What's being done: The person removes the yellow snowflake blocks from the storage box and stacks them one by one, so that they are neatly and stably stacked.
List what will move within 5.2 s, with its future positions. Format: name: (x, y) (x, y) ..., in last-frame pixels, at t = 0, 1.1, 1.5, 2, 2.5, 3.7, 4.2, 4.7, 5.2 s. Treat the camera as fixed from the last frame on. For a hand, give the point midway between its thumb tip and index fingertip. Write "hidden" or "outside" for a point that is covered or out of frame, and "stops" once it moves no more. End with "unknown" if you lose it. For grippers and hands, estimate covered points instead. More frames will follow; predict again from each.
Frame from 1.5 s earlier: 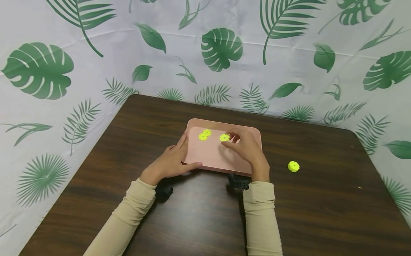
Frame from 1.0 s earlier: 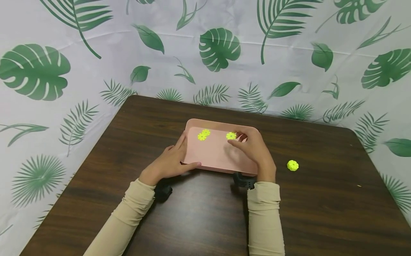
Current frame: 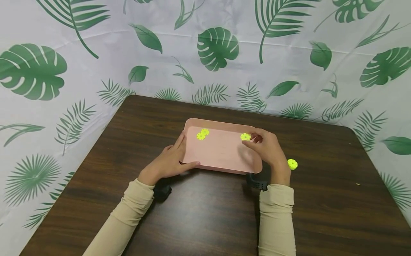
yellow snowflake block: (245, 137) (272, 144) (284, 147) (294, 149) (301, 155) (295, 161) stops
right hand: (247, 139) (273, 145) (284, 147) (294, 150) (301, 156) (296, 162) (295, 163) (294, 162) (298, 156)

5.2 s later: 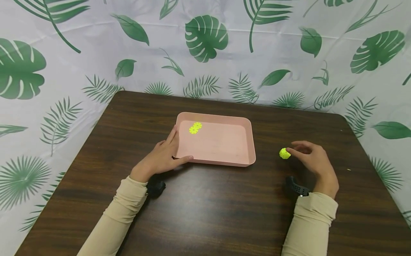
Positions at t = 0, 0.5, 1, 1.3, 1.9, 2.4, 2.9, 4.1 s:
right hand: (291, 146) (284, 139) (257, 133) (242, 131) (212, 129) (197, 130) (194, 132) (197, 135)

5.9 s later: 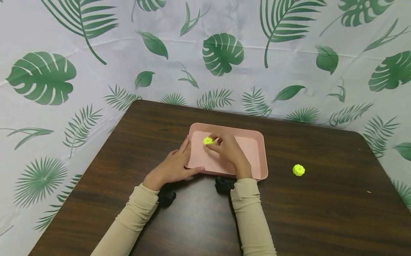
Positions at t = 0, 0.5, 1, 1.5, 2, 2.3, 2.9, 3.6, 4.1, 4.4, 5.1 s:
yellow snowflake block: (207, 141) (220, 138) (227, 137) (239, 137) (254, 139) (266, 140) (279, 142) (298, 149) (307, 161) (305, 164) (302, 166)
right hand: (210, 143) (220, 139) (228, 140) (240, 139) (256, 141) (268, 142) (280, 144) (300, 151) (309, 162) (307, 166) (305, 167)

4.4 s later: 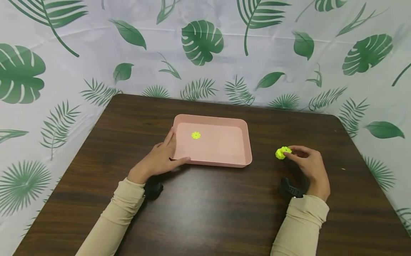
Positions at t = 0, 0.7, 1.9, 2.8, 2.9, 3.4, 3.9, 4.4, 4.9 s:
right hand: (288, 150) (286, 152) (285, 153) (283, 138) (279, 136) (259, 133) (239, 131) (217, 129) (199, 129)

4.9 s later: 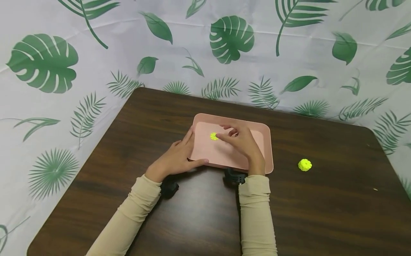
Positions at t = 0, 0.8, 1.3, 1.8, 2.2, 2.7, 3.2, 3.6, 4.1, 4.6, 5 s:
yellow snowflake block: (214, 137) (214, 136) (214, 136) (214, 137) (214, 134) (222, 133) (231, 132) (239, 132) (249, 134) (264, 136) (284, 141)
right hand: (220, 131) (215, 137) (215, 137) (216, 138) (215, 136) (223, 135) (231, 133) (239, 133) (250, 135) (266, 138) (285, 142)

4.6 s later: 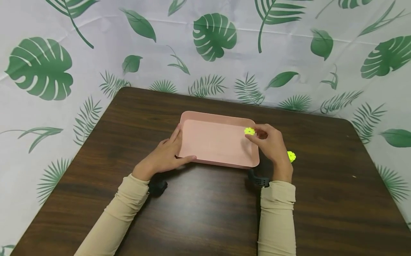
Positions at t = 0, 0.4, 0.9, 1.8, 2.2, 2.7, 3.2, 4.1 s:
yellow snowflake block: (249, 131) (268, 135) (290, 141) (293, 153) stops
right hand: (251, 133) (269, 136) (290, 142) (294, 153) (293, 155) (287, 154) stops

